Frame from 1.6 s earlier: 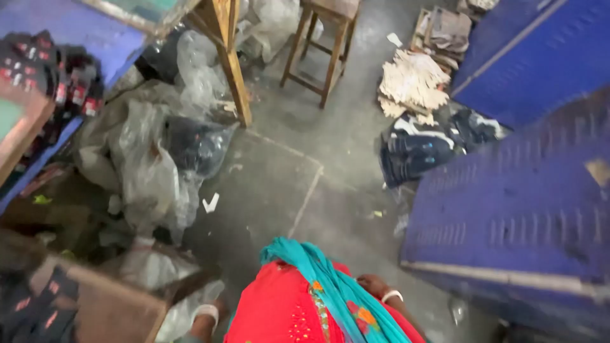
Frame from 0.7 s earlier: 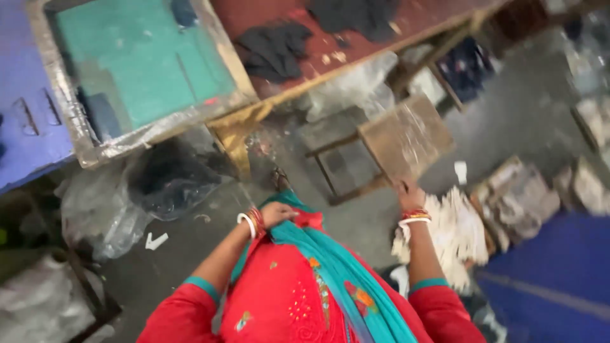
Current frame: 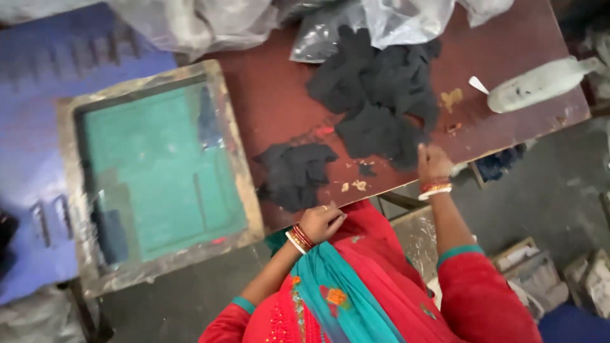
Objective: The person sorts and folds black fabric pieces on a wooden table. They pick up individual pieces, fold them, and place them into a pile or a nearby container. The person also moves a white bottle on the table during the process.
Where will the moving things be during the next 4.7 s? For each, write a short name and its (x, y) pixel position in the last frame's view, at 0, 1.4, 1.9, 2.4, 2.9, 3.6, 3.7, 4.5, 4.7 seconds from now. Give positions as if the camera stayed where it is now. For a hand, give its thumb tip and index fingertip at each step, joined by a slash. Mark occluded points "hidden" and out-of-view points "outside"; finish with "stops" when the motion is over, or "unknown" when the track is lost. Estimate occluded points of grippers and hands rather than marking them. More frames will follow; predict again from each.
black fabric piece: hidden (409, 138) (410, 142) (429, 137) (430, 135) (439, 142) (434, 136) (329, 140) (333, 136)
left hand: (343, 218)/(340, 216) (358, 174)/(351, 182) (399, 143)/(412, 127) (423, 150)/(415, 136) (425, 151)/(416, 141) (430, 155)/(423, 139) (430, 153)/(424, 138) (362, 145)/(343, 131) (416, 129)/(426, 115)
right hand: (420, 146)/(423, 158) (476, 128)/(474, 129) (462, 126)/(455, 121) (443, 136)/(438, 131) (460, 136)/(456, 132) (454, 135)/(451, 131) (445, 142)/(442, 137) (477, 133)/(477, 127) (477, 133)/(476, 126)

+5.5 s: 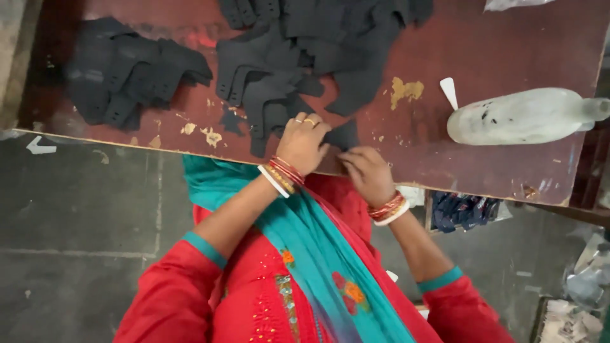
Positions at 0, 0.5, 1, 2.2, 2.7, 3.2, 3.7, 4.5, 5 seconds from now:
black fabric piece: (335, 135) (161, 79) (163, 80) (163, 80) hidden hidden hidden hidden hidden
black fabric piece: hidden (263, 109) (268, 97) (228, 73) (228, 73) (228, 73) hidden hidden hidden
black fabric piece: hidden hidden hidden (293, 136) (302, 144) (316, 147) (199, 90) hidden hidden
black fabric piece: hidden hidden hidden hidden hidden hidden (294, 131) (208, 100) (208, 100)
left hand: (327, 148)/(329, 132) (176, 98)/(157, 90) (269, 111)/(267, 96) (253, 120)/(263, 93) (304, 154)/(303, 135) (309, 160)/(302, 141) (294, 147)/(286, 130) (246, 141)/(219, 117) (281, 162)/(276, 143)
right hand: (348, 165)/(343, 156) (377, 151)/(378, 144) (375, 149)/(376, 143) (357, 149)/(356, 142) (316, 141)/(312, 134) (365, 145)/(365, 137) (320, 141)/(315, 131) (354, 146)/(351, 140) (290, 147)/(284, 138)

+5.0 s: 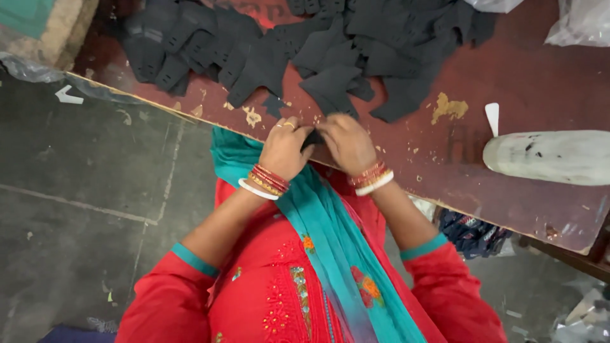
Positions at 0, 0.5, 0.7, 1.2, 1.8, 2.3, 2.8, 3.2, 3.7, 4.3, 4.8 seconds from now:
black fabric piece: (312, 138) (288, 111) (215, 66) (215, 66) (215, 66) hidden hidden hidden hidden hidden hidden
black fabric piece: (331, 88) (331, 88) (328, 92) (324, 117) (319, 116) (226, 76) hidden hidden hidden hidden hidden
black fabric piece: hidden hidden hidden hidden hidden (322, 116) (315, 113) (314, 114) (227, 76) hidden hidden
black fabric piece: hidden hidden hidden hidden hidden hidden (336, 77) (336, 77) (319, 129) (233, 71) (229, 70)
black fabric piece: hidden hidden hidden hidden hidden hidden hidden hidden hidden (339, 78) (322, 106)
left hand: (312, 148)/(311, 129) (281, 129)/(272, 114) (290, 106)/(268, 93) (317, 139)/(306, 107) (300, 130)/(291, 111) (315, 127)/(307, 115) (306, 129)/(290, 112) (310, 129)/(296, 120) (322, 143)/(312, 124) (254, 87)/(231, 64) (316, 132)/(305, 106)
right hand: (324, 135)/(321, 125) (373, 120)/(373, 112) (345, 109)/(342, 102) (349, 133)/(347, 124) (349, 144)/(344, 137) (330, 110)/(322, 102) (337, 120)/(332, 112) (327, 132)/(319, 124) (326, 124)/(319, 116) (358, 85)/(356, 79) (352, 117)/(350, 108)

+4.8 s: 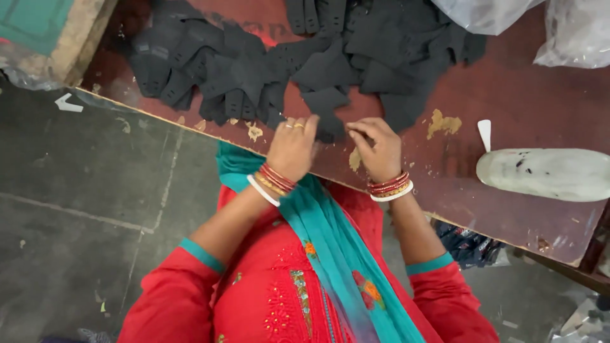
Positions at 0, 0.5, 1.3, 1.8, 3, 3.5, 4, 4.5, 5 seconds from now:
black fabric piece: (326, 119) (311, 133) (241, 85) hidden hidden hidden hidden hidden hidden
black fabric piece: hidden (327, 101) (330, 133) (325, 129) hidden hidden hidden hidden hidden
stack of black fabric pieces: hidden hidden hidden hidden (252, 88) (251, 95) (253, 97) (273, 97) (272, 91)
left hand: (319, 144)/(309, 118) (305, 143)/(303, 129) (315, 145)/(315, 126) (314, 142)/(314, 123) (263, 124)/(212, 88) (252, 118)/(216, 84) (250, 123)/(237, 95) (267, 115)/(257, 83) (271, 116)/(251, 78)
right hand: (355, 131)/(354, 122) (322, 131)/(318, 122) (345, 128)/(342, 121) (340, 157)/(331, 149) (252, 49)/(260, 28) (267, 106)/(256, 69) (264, 122)/(254, 65) (277, 117)/(279, 48) (274, 118)/(277, 58)

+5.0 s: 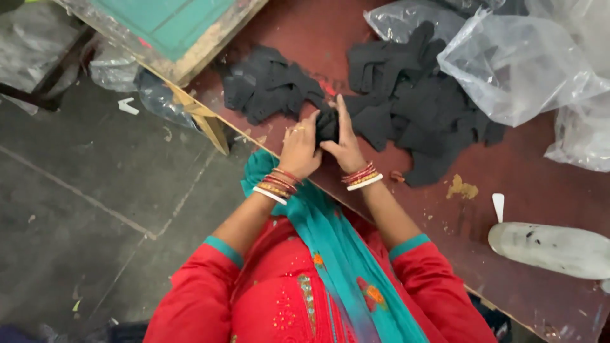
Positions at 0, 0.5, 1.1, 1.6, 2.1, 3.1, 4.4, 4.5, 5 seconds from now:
stack of black fabric pieces: (327, 126) (328, 139) (318, 138) (283, 95) outside outside hidden hidden hidden
stack of black fabric pieces: (267, 86) (267, 86) (267, 86) (267, 86) (267, 86) (267, 86) (264, 97) (266, 99) (273, 103)
left hand: (319, 146)/(313, 112) (314, 154)/(316, 121) (309, 154)/(311, 122) (285, 112)/(276, 91) (234, 97)/(232, 95) (238, 101)/(229, 98) (246, 99)/(213, 92) (255, 101)/(217, 92) (275, 86)/(254, 83)
right hand: (322, 148)/(339, 101) (328, 157)/(337, 120) (319, 152)/(321, 119) (290, 122)/(291, 113) (247, 2)/outside outside (303, 94)/(298, 76) (300, 103)/(307, 81) (288, 116)/(297, 87)

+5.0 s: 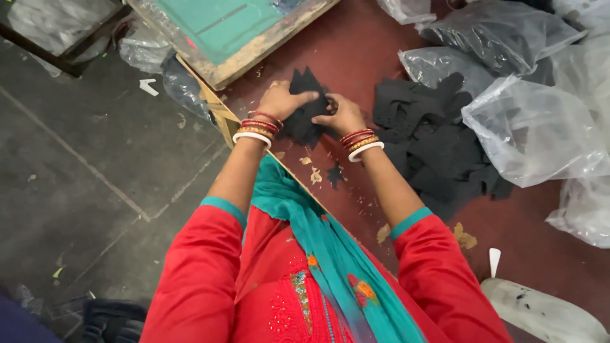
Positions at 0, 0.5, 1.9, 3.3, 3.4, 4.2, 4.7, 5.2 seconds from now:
stack of black fabric pieces: (305, 107) (306, 106) (320, 115) (317, 109) (319, 107) (315, 108) (315, 114) (314, 116)
left hand: (311, 91)/(289, 84) (307, 119)/(298, 98) (314, 134)/(302, 79) (314, 138)/(304, 89) (323, 135)/(305, 86) (320, 129)/(297, 104) (324, 132)/(308, 97) (319, 135)/(303, 100)
right hand: (315, 122)/(328, 96) (315, 124)/(329, 88) (311, 135)/(333, 81) (319, 130)/(330, 90) (313, 125)/(330, 87) (311, 127)/(311, 114) (316, 133)/(320, 112) (305, 140)/(314, 108)

